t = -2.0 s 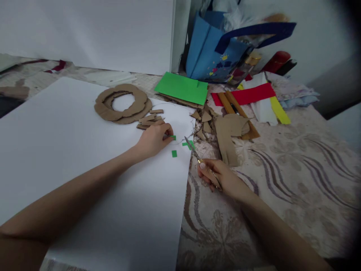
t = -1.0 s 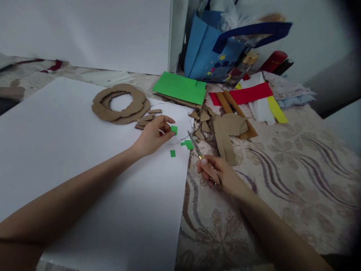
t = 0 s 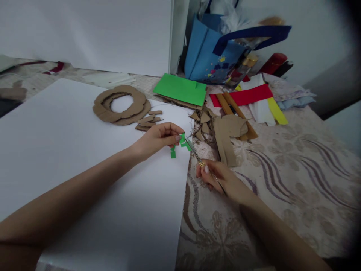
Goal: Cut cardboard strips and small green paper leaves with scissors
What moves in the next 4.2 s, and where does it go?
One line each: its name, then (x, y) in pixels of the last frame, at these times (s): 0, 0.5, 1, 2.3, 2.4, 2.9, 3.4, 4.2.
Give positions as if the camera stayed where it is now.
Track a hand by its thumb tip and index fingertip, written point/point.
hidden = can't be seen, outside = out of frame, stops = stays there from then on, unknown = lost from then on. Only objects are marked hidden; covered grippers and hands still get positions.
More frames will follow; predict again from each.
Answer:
gold-handled scissors: (200, 161) (200, 163) (201, 163) (198, 162) (199, 162) (210, 152) (195, 140) (204, 140)
left hand: (182, 139)/(183, 135) (184, 138)/(185, 131) (183, 135)/(184, 128) (183, 145)/(183, 136) (180, 143)/(180, 136) (183, 151)/(184, 153) (176, 141)/(177, 141) (181, 139)/(179, 141)
right hand: (197, 168)/(199, 179) (197, 167)/(198, 179) (199, 165)/(199, 179) (195, 166)/(203, 180) (197, 164)/(204, 178) (199, 156)/(203, 163) (189, 149)/(194, 150) (199, 143)/(197, 153)

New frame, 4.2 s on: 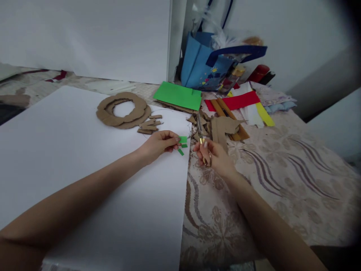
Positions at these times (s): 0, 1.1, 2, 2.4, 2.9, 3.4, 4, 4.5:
gold-handled scissors: (202, 140) (189, 152) (194, 151) (197, 158) (197, 160) stops
left hand: (181, 140)/(179, 142) (178, 138)/(178, 139) (179, 138)/(178, 139) (185, 143)/(183, 145) (185, 144)/(183, 145) stops
right hand: (198, 142)/(196, 152) (188, 154)/(189, 168) (193, 151)/(193, 165) (197, 160)/(201, 174) (196, 163)/(200, 176) (195, 162)/(197, 176) (198, 160)/(198, 177) (197, 163)/(200, 177)

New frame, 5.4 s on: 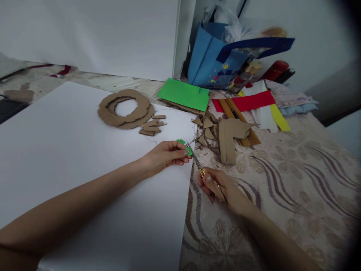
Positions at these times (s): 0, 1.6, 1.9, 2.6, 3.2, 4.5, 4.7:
gold-handled scissors: (201, 172) (205, 173) (223, 154) (212, 162) (216, 161) (204, 171) (204, 171)
small green paper leaf piece: (189, 151) (187, 156) (187, 155) (190, 157) (198, 172) (193, 150) (193, 150)
left hand: (191, 153)/(187, 153) (189, 154)/(185, 154) (189, 155)/(186, 155) (191, 158)/(193, 153) (199, 170)/(199, 164) (193, 149)/(189, 151) (194, 149)/(189, 152)
right hand: (201, 174)/(204, 188) (198, 179)/(210, 188) (219, 158)/(220, 171) (206, 170)/(208, 177) (203, 172)/(204, 176) (201, 177)/(204, 188) (200, 177)/(205, 188)

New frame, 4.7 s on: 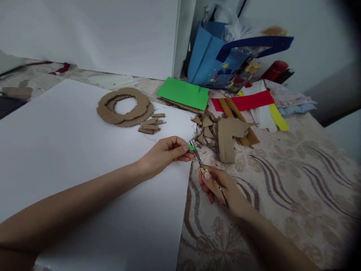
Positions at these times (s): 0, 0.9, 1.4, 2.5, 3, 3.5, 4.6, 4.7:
gold-handled scissors: (203, 169) (203, 169) (203, 170) (205, 167) (212, 159) (214, 162) (205, 166) (204, 167)
small green paper leaf piece: (192, 148) (191, 148) (190, 146) (189, 145) (193, 158) (194, 160) (194, 156) (193, 154)
left hand: (193, 147)/(188, 150) (192, 147)/(188, 149) (192, 149)/(187, 150) (191, 148)/(187, 149) (195, 161)/(191, 160) (195, 161)/(193, 162) (194, 157)/(191, 159) (194, 155)/(190, 157)
right hand: (199, 175)/(204, 186) (200, 174)/(205, 188) (196, 176)/(207, 188) (201, 170)/(206, 185) (205, 166)/(205, 173) (200, 171)/(203, 173) (203, 170)/(205, 183) (202, 171)/(205, 184)

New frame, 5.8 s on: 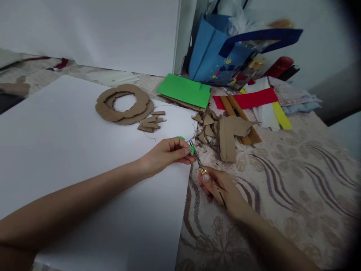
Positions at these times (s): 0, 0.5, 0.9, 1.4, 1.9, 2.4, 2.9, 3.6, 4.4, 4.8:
gold-handled scissors: (203, 170) (203, 171) (204, 171) (205, 171) (205, 171) (205, 170) (206, 170) (221, 153) (217, 155) (216, 155)
small green paper leaf piece: (192, 151) (191, 151) (190, 151) (189, 149) (190, 147) (189, 146) (189, 145) (187, 146) (170, 136) (170, 136)
left hand: (194, 152)/(189, 153) (194, 151)/(189, 153) (192, 152)/(189, 152) (191, 150)/(188, 150) (189, 150)/(188, 148) (187, 147)/(187, 145) (187, 146)/(186, 145) (185, 145)/(185, 145) (167, 133)/(171, 135) (164, 131)/(165, 134)
right hand: (199, 176)/(205, 189) (200, 175)/(205, 189) (201, 176)/(208, 190) (199, 176)/(209, 189) (199, 176)/(210, 188) (198, 176)/(209, 187) (199, 176)/(210, 187) (223, 149)/(219, 166) (217, 155)/(213, 170) (218, 155)/(213, 169)

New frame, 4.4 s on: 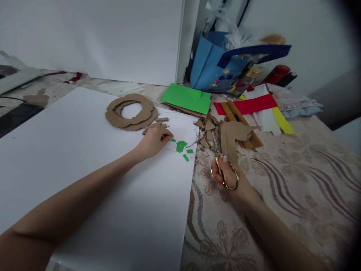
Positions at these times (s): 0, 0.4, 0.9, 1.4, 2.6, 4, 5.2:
small green paper leaf piece: (173, 141) (173, 140) (173, 140) (173, 140) (173, 140) (140, 140) (140, 141)
left hand: (170, 138)/(174, 140) (168, 136)/(169, 139) (167, 135)/(169, 134) (180, 146)/(182, 144) (174, 134)/(176, 135) (142, 137)/(142, 137) (183, 145)/(182, 142)

